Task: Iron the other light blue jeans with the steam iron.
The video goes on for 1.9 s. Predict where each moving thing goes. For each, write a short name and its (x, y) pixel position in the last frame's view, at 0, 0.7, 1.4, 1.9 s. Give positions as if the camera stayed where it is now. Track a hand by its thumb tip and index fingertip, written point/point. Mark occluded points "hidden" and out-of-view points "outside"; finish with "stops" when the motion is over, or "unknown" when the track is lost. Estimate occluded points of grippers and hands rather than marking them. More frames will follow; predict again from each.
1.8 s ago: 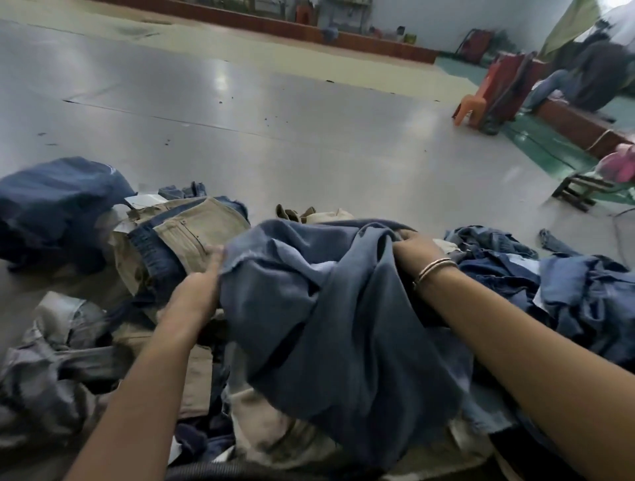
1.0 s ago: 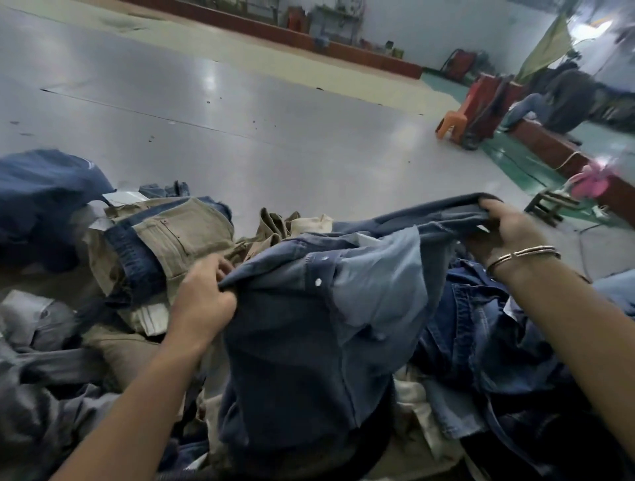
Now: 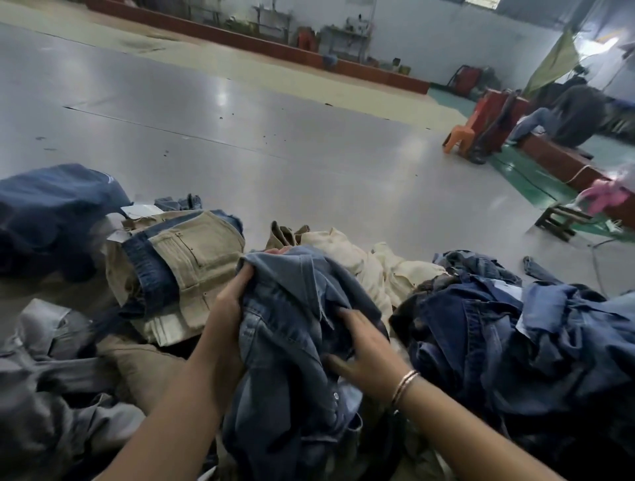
light blue jeans: (293, 352) (370, 292) (381, 300) (376, 342)
left hand: (256, 256)/(293, 257) (319, 264)/(325, 251) (411, 293)/(396, 253) (302, 256)/(292, 267)
right hand: (323, 351)/(323, 319) (419, 130)/(399, 158) (498, 104)/(483, 122) (464, 222)/(469, 206)

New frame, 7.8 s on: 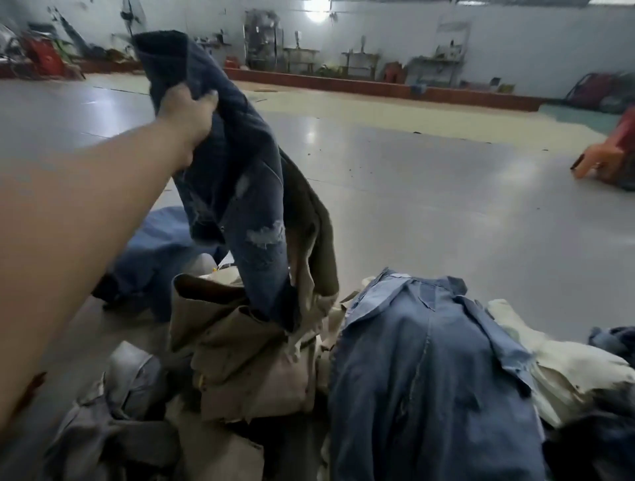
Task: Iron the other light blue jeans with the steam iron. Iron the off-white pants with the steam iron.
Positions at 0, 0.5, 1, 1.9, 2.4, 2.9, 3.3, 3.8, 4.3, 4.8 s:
ripped dark denim shorts: (233, 178) (395, 231) (481, 408) (433, 461) (452, 252) (435, 403) (433, 400) (432, 370) stops
khaki shorts with slit pocket: (288, 288) (288, 288) (288, 288) (288, 288) (288, 288) (288, 288) (288, 288) (288, 288) (244, 331) (262, 329)
khaki shorts with patch pocket: (243, 362) (243, 362) (243, 362) (243, 362) (243, 362) (243, 362) (243, 362) (243, 362) (243, 362) (256, 387)
left hand: (220, 92)/(213, 91) (376, 112)/(407, 118) (414, 284)/(413, 263) outside (391, 377)/(369, 346) outside outside outside/(283, 475) (249, 359)/(230, 321) (300, 418)/(298, 408)
right hand: outside/(379, 470) (435, 330)/(496, 295) outside outside unknown

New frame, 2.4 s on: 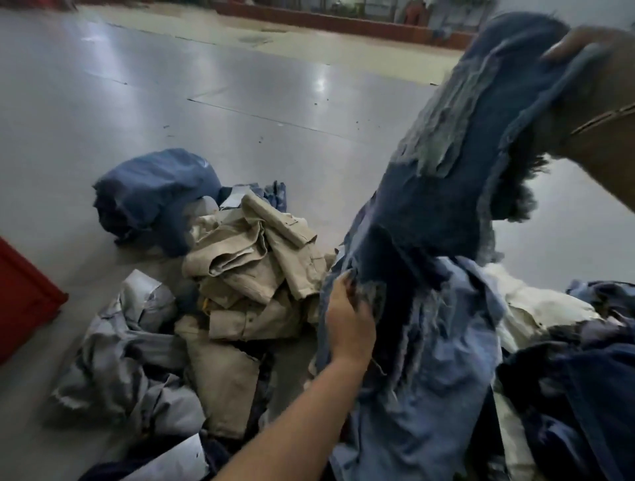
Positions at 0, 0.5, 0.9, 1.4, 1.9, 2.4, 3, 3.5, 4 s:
ripped dark denim shorts: (442, 198) (411, 333) (410, 331) (413, 307) stops
khaki shorts with slit pocket: (258, 253) (258, 253) (258, 253) (258, 253) (235, 253) (254, 254) (290, 304) (264, 285) (250, 200)
khaki shorts with patch pocket: (253, 315) (253, 315) (253, 315) (253, 315) (253, 315) (248, 303) (243, 301) stops
left hand: (364, 292)/(347, 267) (383, 452)/(377, 445) (326, 398)/(321, 389) (268, 375)/(272, 371) (246, 283)/(230, 251) (290, 337)/(290, 331) (230, 258)/(217, 242) (239, 274)/(209, 260) (257, 322)/(239, 299)

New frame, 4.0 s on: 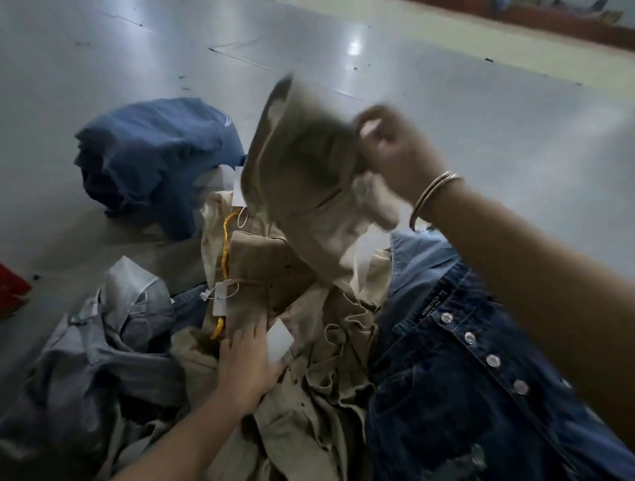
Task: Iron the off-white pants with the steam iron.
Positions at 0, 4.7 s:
khaki shorts with slit pocket: (313, 178) outside
left hand: (285, 352)/(261, 314) outside
right hand: (356, 134)/(349, 125) outside

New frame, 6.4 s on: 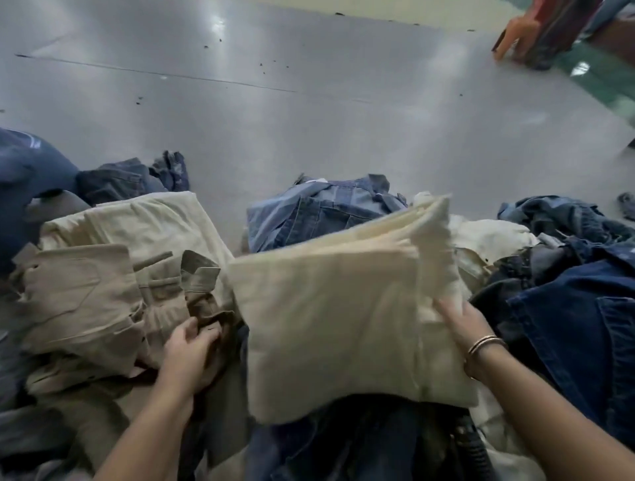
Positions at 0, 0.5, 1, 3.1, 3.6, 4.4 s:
off-white pants: (347, 317) (358, 331) (321, 364) (323, 376) (311, 388) (310, 383)
left hand: (215, 327)/(206, 310) (363, 330)/(370, 317) (163, 373)/(164, 354) (301, 316)/(325, 331) (306, 345)/(275, 312) (293, 309)/(279, 285)
right hand: (431, 293)/(429, 296) (413, 313)/(398, 312) (398, 393)/(397, 341) (459, 248)/(452, 238) (394, 365)/(394, 293) (393, 368)/(396, 337)

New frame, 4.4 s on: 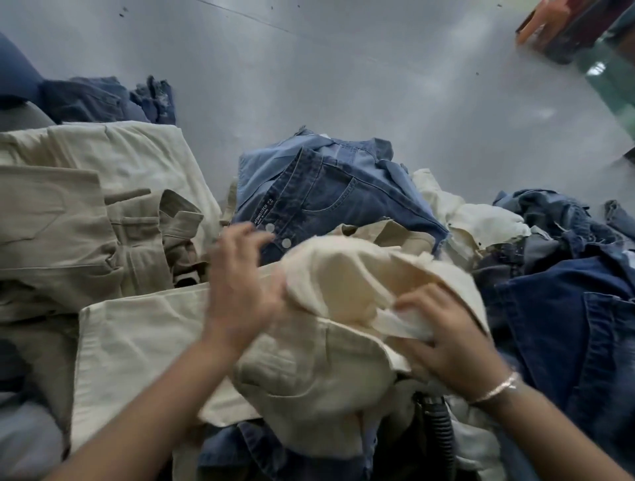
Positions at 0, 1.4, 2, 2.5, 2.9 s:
off-white pants: (293, 342) (299, 339) (345, 344) (449, 435) outside
left hand: (282, 265)/(270, 238) (313, 253)/(339, 275) (299, 266)/(277, 245) (463, 135)/(523, 205) (478, 372)/(350, 221)
right hand: (382, 336)/(388, 306) (436, 331)/(428, 334) (516, 302)/(479, 292) outside outside/(632, 378)

